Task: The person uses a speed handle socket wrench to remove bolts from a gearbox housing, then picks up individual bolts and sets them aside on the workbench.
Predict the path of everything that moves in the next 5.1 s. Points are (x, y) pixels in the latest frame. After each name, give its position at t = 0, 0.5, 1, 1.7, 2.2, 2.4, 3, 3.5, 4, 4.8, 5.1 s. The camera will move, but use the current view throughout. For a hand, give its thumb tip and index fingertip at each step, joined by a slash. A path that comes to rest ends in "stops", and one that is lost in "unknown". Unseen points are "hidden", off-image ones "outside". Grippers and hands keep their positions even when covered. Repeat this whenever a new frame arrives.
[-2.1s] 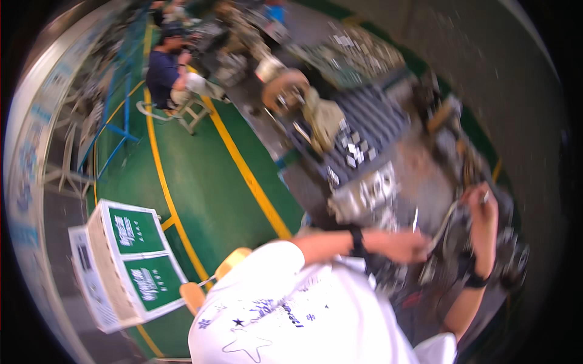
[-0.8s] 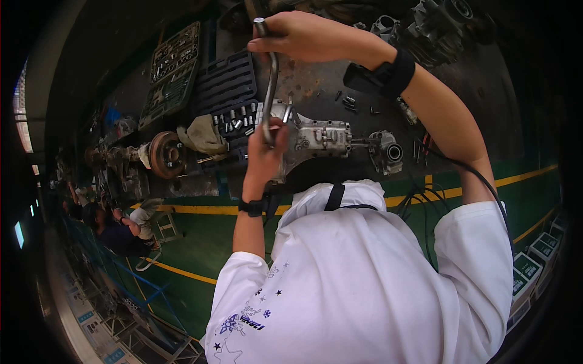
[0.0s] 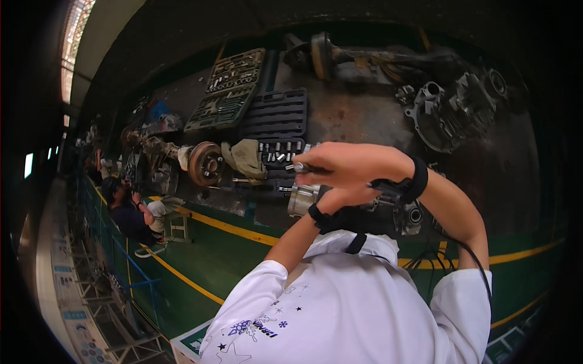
steel speed handle socket wrench: (308, 169) (360, 195) (351, 211) (350, 198) (342, 129) (369, 168) (324, 180) (366, 222) (359, 146) (315, 124) (366, 199)
left hand: (384, 190)/(386, 173) (343, 186)/(338, 167) (316, 181)/(309, 168) (349, 204)/(338, 176) (361, 129)/(353, 126) (411, 182)/(409, 175) (335, 170)/(328, 172) (375, 228)/(369, 223) (393, 141)/(390, 138) (340, 118)/(335, 127) (392, 200)/(384, 200)
right hand: (301, 175)/(307, 170) (347, 191)/(349, 189) (359, 121)/(370, 150) (397, 131)/(393, 167) (332, 174)/(361, 206) (298, 182)/(340, 205) (349, 149)/(377, 183) (405, 117)/(414, 152) (307, 141)/(335, 159) (312, 158)/(339, 177) (357, 96)/(365, 123)

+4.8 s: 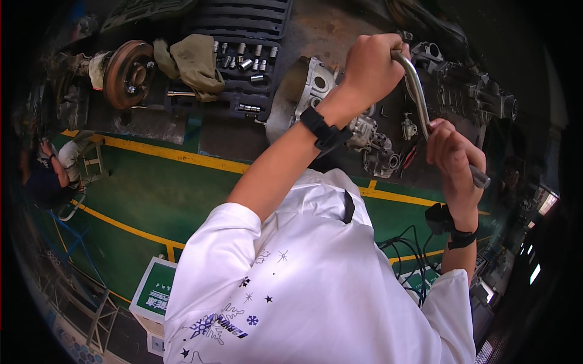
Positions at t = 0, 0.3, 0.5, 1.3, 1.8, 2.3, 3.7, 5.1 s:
steel speed handle socket wrench: (396, 56) (421, 171) (393, 130) (428, 155) (409, 148) (407, 174) (392, 123) (387, 169)
left hand: (409, 58)/(395, 62) (428, 168)/(418, 165) (410, 124)/(388, 126) (437, 137)/(435, 132) (367, 141)/(376, 130) (314, 118)/(307, 115) (410, 132)/(388, 97) (395, 154)/(376, 161)
right hand: (454, 148)/(445, 165) (481, 77)/(475, 109) (490, 106)/(481, 130) (416, 157)/(418, 170) (405, 153)/(414, 154) (433, 97)/(442, 137) (439, 129)/(460, 131) (421, 159)/(443, 135)

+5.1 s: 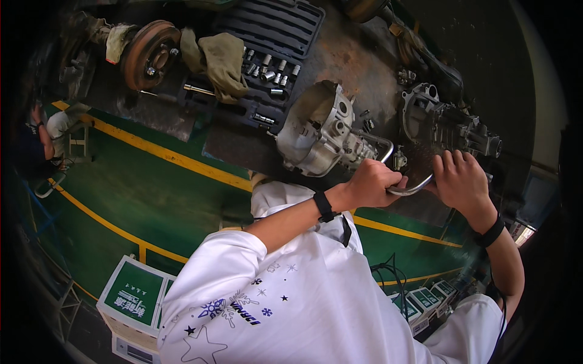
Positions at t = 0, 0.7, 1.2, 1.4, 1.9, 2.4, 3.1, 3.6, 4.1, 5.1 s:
steel speed handle socket wrench: (397, 190) (439, 152) (420, 181) (415, 194) (402, 102) (422, 196) (392, 142) (418, 166) (391, 117) (428, 93)
left hand: (405, 178)/(389, 183) (441, 157)/(440, 143) (427, 185)/(419, 180) (415, 197)/(408, 190) (415, 101)/(397, 108) (422, 201)/(415, 196) (406, 129)/(384, 135) (436, 187)/(433, 182) (405, 114)/(389, 122) (431, 91)/(418, 96)
right hand: (425, 184)/(445, 165) (435, 156)/(430, 174) (452, 127)/(468, 110) (438, 144)/(449, 127) (449, 165)/(457, 157) (447, 135)/(453, 147) (443, 162)/(453, 172) (441, 167)/(440, 154) (442, 145)/(453, 156) (426, 151)/(427, 141)

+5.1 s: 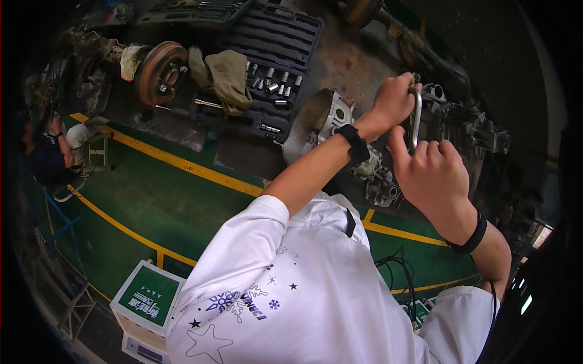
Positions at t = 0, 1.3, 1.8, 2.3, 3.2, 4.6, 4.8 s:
steel speed handle socket wrench: (414, 91) (384, 101) (417, 191) (424, 109) (421, 159) (404, 107) (390, 149)
left hand: (421, 90)/(409, 96) (397, 89)/(383, 103) (429, 198)/(412, 201) (428, 97)/(418, 104) (446, 156)/(439, 151) (415, 100)/(402, 105) (439, 164)/(442, 156)
right hand: (413, 148)/(412, 138) (436, 154)/(430, 135) (439, 135)/(431, 117) (416, 159)/(408, 148) (422, 168)/(410, 139) (407, 164)/(398, 153) (406, 138)/(399, 128)

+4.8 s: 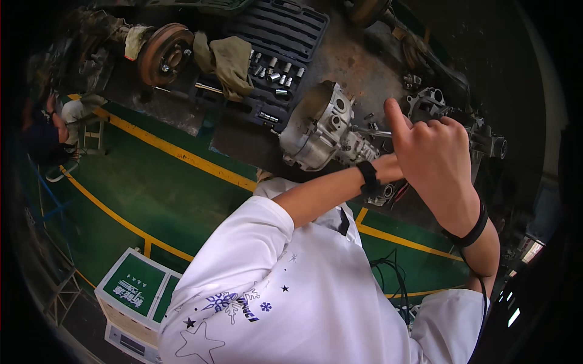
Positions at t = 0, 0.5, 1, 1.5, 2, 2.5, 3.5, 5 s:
steel speed handle socket wrench: (390, 136) (383, 191) (429, 197) (406, 239) (392, 238) (366, 233) (384, 241) (246, 275)
left hand: (439, 155)/(442, 148) (390, 187)/(372, 186) (445, 189)/(431, 190) (412, 267)/(415, 265) (342, 170)/(348, 164) (342, 131)/(347, 123) (377, 221)/(384, 208) (247, 276)/(251, 284)
right hand: (407, 122)/(400, 112) (450, 147)/(444, 126) (430, 263)/(438, 252) (391, 263)/(396, 258) (393, 241)/(394, 247) (369, 249)/(375, 253) (389, 252)/(393, 253) (374, 135)/(376, 132)

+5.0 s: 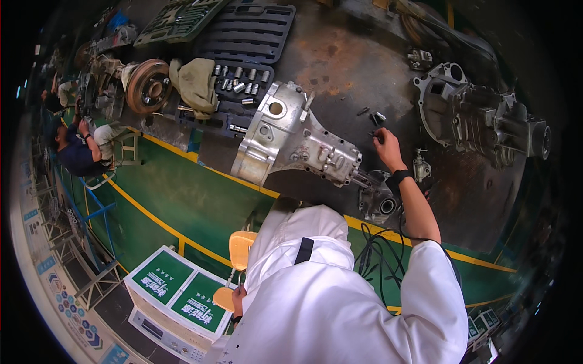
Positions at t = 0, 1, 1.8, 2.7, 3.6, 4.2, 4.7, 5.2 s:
steel speed handle socket wrench: (240, 280) (244, 265) (240, 262) (233, 228) (223, 239) (237, 264) (237, 277) (239, 274)
dark steel bolt: (373, 135) (328, 136) hidden hidden hidden hidden hidden hidden
short dark steel bolt: (389, 147) (389, 147) (377, 136) (312, 167) (308, 161) hidden hidden hidden
dark steel bolt: (374, 119) (374, 119) (374, 119) (374, 119) (374, 119) (373, 113) (372, 117) (368, 135)
dark steel bolt: (363, 111) (363, 111) (363, 111) (363, 111) (363, 111) (363, 111) (366, 120) (364, 134)
left hand: (241, 281)/(244, 289) (246, 272)/(247, 270) (241, 265)/(244, 270) (233, 234)/(232, 240) (222, 244)/(216, 250) (233, 274)/(228, 283) (236, 282)/(232, 292) (241, 282)/(239, 291)
right hand: (376, 136)/(378, 133) (332, 134)/(331, 129) (377, 137)/(376, 135) (315, 175)/(314, 167) (314, 168)/(315, 168) (375, 115)/(375, 107) (374, 119)/(371, 111) (361, 134)/(364, 129)

